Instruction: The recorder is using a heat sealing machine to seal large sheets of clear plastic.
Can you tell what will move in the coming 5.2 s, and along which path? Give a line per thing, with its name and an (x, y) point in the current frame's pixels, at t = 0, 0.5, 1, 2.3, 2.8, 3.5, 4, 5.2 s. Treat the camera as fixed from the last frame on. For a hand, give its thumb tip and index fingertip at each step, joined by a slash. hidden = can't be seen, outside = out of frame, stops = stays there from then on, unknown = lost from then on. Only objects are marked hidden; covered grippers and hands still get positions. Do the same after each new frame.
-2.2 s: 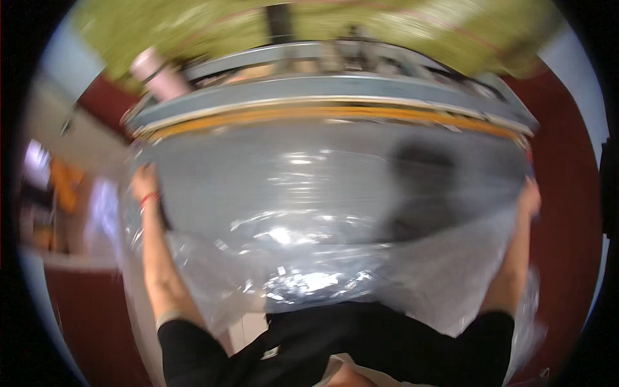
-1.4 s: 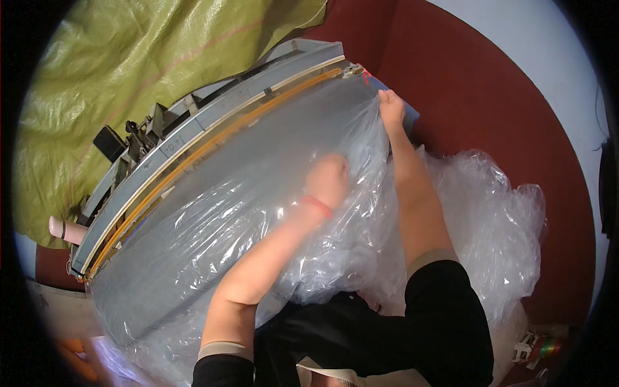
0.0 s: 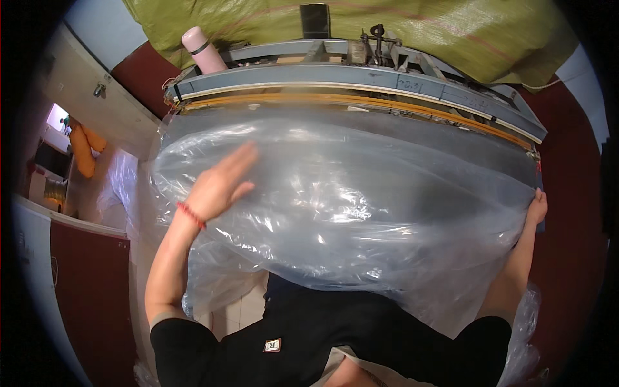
large clear plastic sheet: (339, 213) (344, 208) (358, 212) (367, 189) (314, 201) (342, 216) (332, 216) (348, 213)
left hand: (228, 177)/(227, 149) (260, 132)/(255, 127) (272, 118)/(269, 119) (223, 107)/(224, 108) (184, 166)/(183, 162) (278, 264)/(281, 262) (149, 156)/(155, 154) (238, 193)/(235, 186)
right hand: (538, 188)/(538, 191) (540, 188)/(540, 191) (561, 209)/(558, 206) (512, 114)/(518, 115) (421, 125)/(422, 127) (522, 184)/(522, 186) (520, 183)/(521, 186) (527, 196)/(527, 197)

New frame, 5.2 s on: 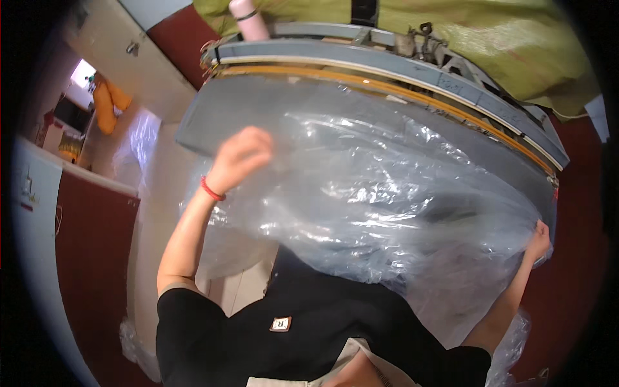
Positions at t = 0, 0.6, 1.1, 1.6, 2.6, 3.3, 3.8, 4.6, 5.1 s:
large clear plastic sheet: (368, 203) (393, 216) (394, 216) (405, 201) (394, 176) (377, 209) (370, 235) (334, 176) (345, 181)
left hand: (269, 158)/(267, 151) (331, 118)/(330, 115) (337, 111)/(332, 106) (293, 66)/(298, 69) (256, 71)/(256, 75) (314, 109)/(311, 108) (359, 171)/(351, 155) (136, 125)/(132, 124) (218, 110)/(205, 100)
right hand: (541, 221)/(541, 223) (536, 274)/(534, 275) (533, 280)/(529, 281) (556, 218)/(553, 216) (540, 159)/(537, 160) (510, 268)/(509, 275) (383, 139)/(380, 113) (544, 175)/(541, 176) (553, 230)/(554, 235)

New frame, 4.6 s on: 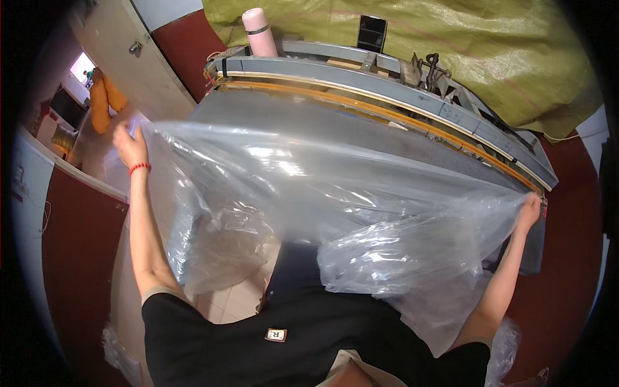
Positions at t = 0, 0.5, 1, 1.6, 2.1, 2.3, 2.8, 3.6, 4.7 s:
large clear plastic sheet: (339, 198) (344, 203) (405, 242) (419, 248) (433, 255) (414, 243) (365, 229) (371, 221) (398, 193)
left hand: (136, 131)/(133, 130) (218, 123)/(206, 112) (349, 139)/(356, 134) (435, 281)/(440, 271) (401, 254)/(408, 242) (342, 215)/(361, 205) (141, 112)/(139, 107) (292, 146)/(293, 134) (256, 86)/(254, 93)
right hand: (531, 194)/(529, 195) (541, 245)/(541, 249) (535, 235)/(534, 240) (536, 233)/(535, 237) (534, 234)/(533, 236) (537, 234)/(537, 234) (537, 231)/(536, 235) (548, 247)/(546, 244) (529, 183)/(529, 186)

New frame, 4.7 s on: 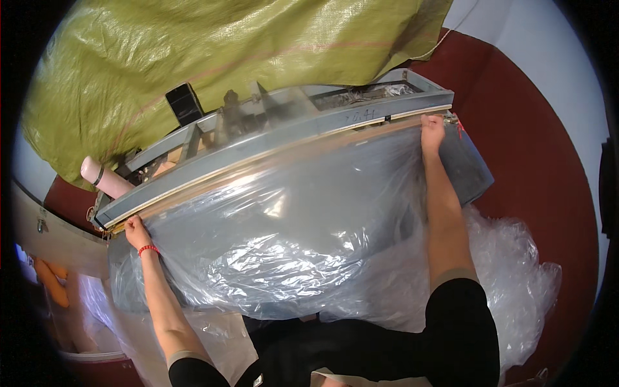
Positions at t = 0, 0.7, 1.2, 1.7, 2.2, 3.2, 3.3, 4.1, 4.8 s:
large clear plastic sheet: (295, 232) (273, 249) (261, 266) (283, 273) (308, 253) (301, 276) (299, 273) (300, 261) (308, 247)
left hand: (134, 214)/(137, 221) (125, 246)/(123, 245) (179, 288)/(165, 274) (161, 261)/(150, 249) (194, 269)/(192, 256) (172, 281)/(178, 282) (166, 270)/(171, 270) (191, 242)/(185, 229) (166, 211)/(169, 213)
right hand: (426, 115)/(428, 117) (327, 122)/(331, 108) (389, 153)/(391, 155) (446, 157)/(449, 158) (450, 155)/(453, 157) (452, 156)/(455, 158) (451, 156)/(454, 158) (473, 179)/(473, 181) (472, 153)/(469, 154)

